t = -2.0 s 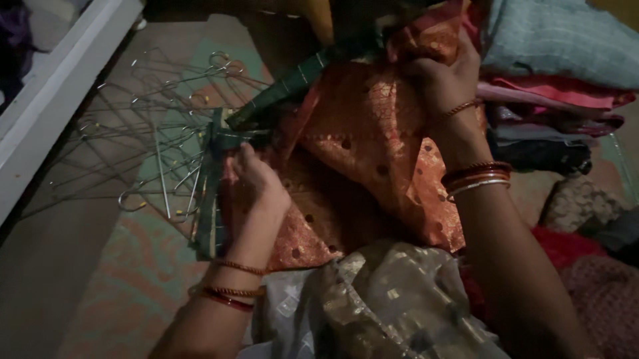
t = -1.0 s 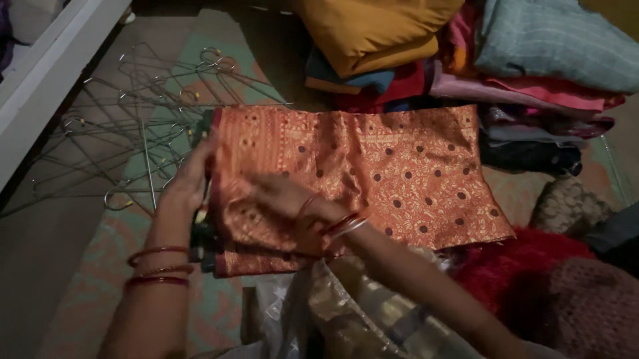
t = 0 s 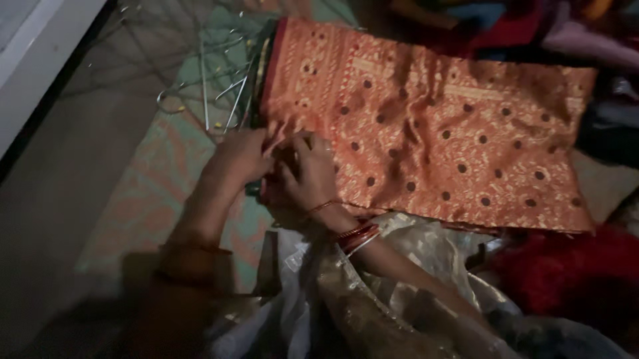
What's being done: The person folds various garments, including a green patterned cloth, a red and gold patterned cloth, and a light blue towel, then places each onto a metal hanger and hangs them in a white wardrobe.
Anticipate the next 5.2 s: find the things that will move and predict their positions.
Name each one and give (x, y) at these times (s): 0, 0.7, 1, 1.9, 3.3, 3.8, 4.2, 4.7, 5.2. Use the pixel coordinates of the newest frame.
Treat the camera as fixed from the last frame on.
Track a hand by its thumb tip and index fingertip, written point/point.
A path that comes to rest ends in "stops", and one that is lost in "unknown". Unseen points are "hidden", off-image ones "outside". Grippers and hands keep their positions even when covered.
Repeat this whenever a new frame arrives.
red and gold patterned cloth: (419, 135) (334, 208) (420, 220) (393, 138) (347, 123) stops
metal wire hanger: hidden hidden hidden hidden (144, 55) (163, 61) outside outside outside
left hand: (272, 161)/(262, 138) (243, 140)/(245, 133) (253, 128)/(247, 111) (376, 123)/(374, 102) (187, 93)/(143, 71) (179, 76)/(169, 81) outside outside outside
right hand: (283, 163)/(288, 137) (300, 170)/(291, 153) (301, 189)/(294, 180) (375, 109)/(382, 87) (243, 140)/(252, 87) (242, 141)/(252, 89) (247, 146)/(254, 100) (250, 112)/(255, 104) (216, 65)/(208, 84)

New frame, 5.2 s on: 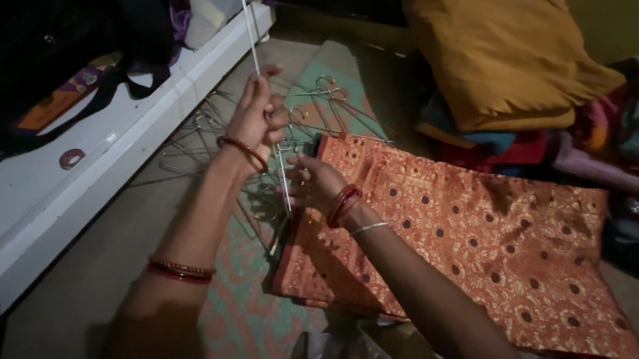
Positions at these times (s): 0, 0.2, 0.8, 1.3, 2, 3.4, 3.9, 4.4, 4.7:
metal wire hanger: (265, 100) (282, 87) (326, 75) (334, 76) (332, 108) (322, 100) (325, 101) (348, 90) (344, 73)
left hand: (264, 75)/(284, 70) (293, 82)/(295, 65) (291, 127)/(292, 122) (301, 99)/(300, 95) (331, 160)/(320, 164) (361, 146)/(355, 145) (281, 71)/(279, 100) (323, 148)/(298, 159) (256, 195)/(247, 193)
right hand: (301, 151)/(286, 160) (293, 161)/(290, 157) (334, 150)/(318, 148) (333, 152)/(324, 141) (345, 182)/(336, 176) (367, 178)/(357, 171) (348, 173)/(339, 169) (354, 159)/(346, 151) (351, 154)/(343, 142)

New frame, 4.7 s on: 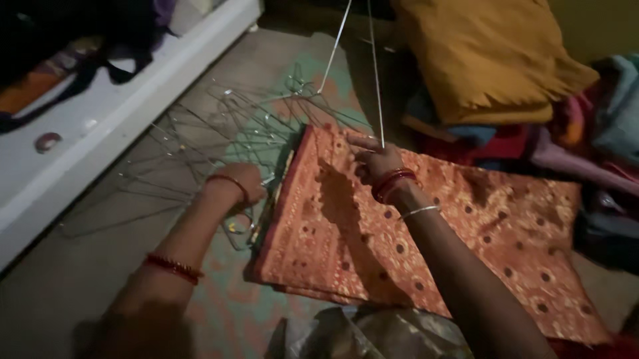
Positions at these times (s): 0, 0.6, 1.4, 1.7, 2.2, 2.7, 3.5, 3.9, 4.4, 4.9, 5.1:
red and gold patterned cloth: (419, 229) (419, 229) (419, 229) (419, 229) (419, 229) (436, 219) (526, 248) (478, 238) (466, 240) (445, 224) (452, 228)
metal wire hanger: (354, 70) (446, 83) (538, 180) (558, 202) (546, 254) (558, 266) (558, 260) (574, 264) (510, 226) (525, 237) (525, 236)
left hand: (260, 193)/(251, 191) (391, 105)/(379, 112) (540, 187)/(558, 184) (578, 220)/(589, 214) (525, 276)/(529, 273) (539, 285)/(540, 282) (615, 233)/(606, 244) (588, 180)/(591, 194) (566, 182)/(575, 198) (388, 186)/(415, 194) (418, 193)/(424, 194)
right hand: (359, 153)/(350, 141) (403, 172)/(401, 151) (547, 168)/(555, 157) (614, 187)/(597, 191) (617, 254)/(599, 250) (613, 255)/(596, 251) (630, 221)/(637, 233) outside/(633, 210) (570, 198)/(554, 194) (563, 198)/(542, 191) (563, 200)/(543, 192)

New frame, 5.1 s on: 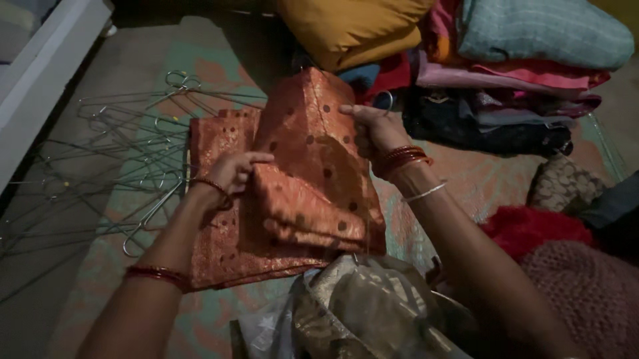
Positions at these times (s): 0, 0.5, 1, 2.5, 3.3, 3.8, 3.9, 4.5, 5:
red and gold patterned cloth: (295, 179) (277, 180) (262, 180) (353, 95) (406, 83) (432, 113) (430, 111) (420, 40) outside
metal wire hanger: (349, 155) (345, 153) (335, 152) outside outside outside outside hidden hidden
left hand: (258, 162)/(270, 158) (294, 103)/(299, 22) (198, 193)/(184, 147) (291, 130)/(304, 138) (287, 68)/(281, 69) unknown
right hand: (358, 108)/(344, 109) (355, 100)/(339, 102) (341, 109)/(332, 114) outside outside outside outside unknown

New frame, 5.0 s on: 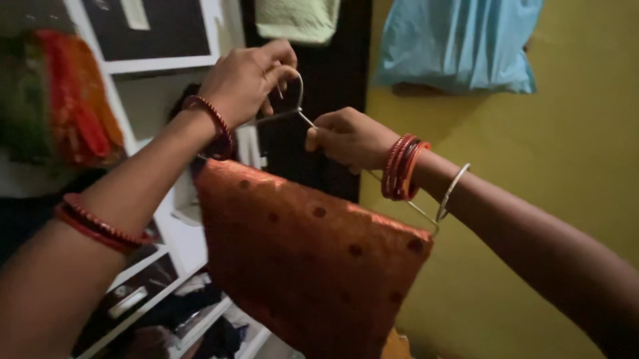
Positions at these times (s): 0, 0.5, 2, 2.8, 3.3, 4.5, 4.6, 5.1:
red and gold patterned cloth: (310, 261) (163, 239) outside outside outside outside outside outside
metal wire hanger: (310, 155) (163, 115) outside outside outside outside hidden hidden
left hand: (288, 68)/(289, 70) outside/(119, 9) outside outside outside outside outside (180, 68)/(183, 69)
right hand: (310, 135)/(314, 152) (211, 126)/(199, 134) outside outside outside (55, 67)/(36, 54) (74, 73)/(53, 61) (189, 102)/(179, 89)

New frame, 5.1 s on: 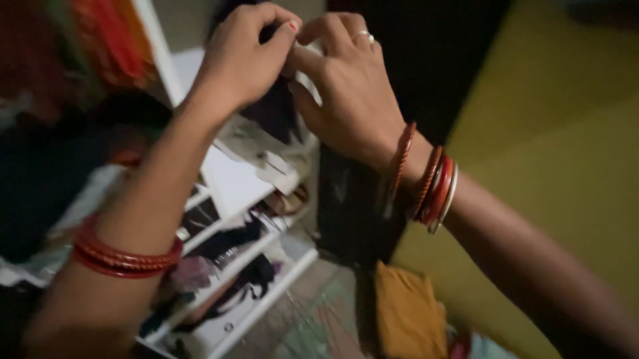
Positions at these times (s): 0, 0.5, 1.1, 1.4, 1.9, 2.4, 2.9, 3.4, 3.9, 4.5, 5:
metal wire hanger: hidden hidden hidden hidden hidden hidden hidden (241, 342) (255, 281) (244, 284) (233, 282)
left hand: (288, 30)/(290, 27) (397, 124)/(408, 115) (447, 227)/(459, 220) (458, 269)/(466, 263) (417, 307)/(418, 305) (343, 307)/(339, 303) (278, 305)/(280, 295) (259, 345)/(261, 331) (267, 268)/(271, 264) (258, 267)/(269, 264) (241, 275)/(250, 271)
right hand: (298, 89)/(287, 70) (389, 163)/(392, 154) (429, 261)/(433, 249) (444, 307)/(446, 294) (410, 339)/(411, 331) (340, 334)/(341, 326) (302, 310)/(302, 302) (284, 321)/(284, 312) (305, 330)/(305, 323) (299, 325)/(298, 319) (276, 332)/(275, 328)

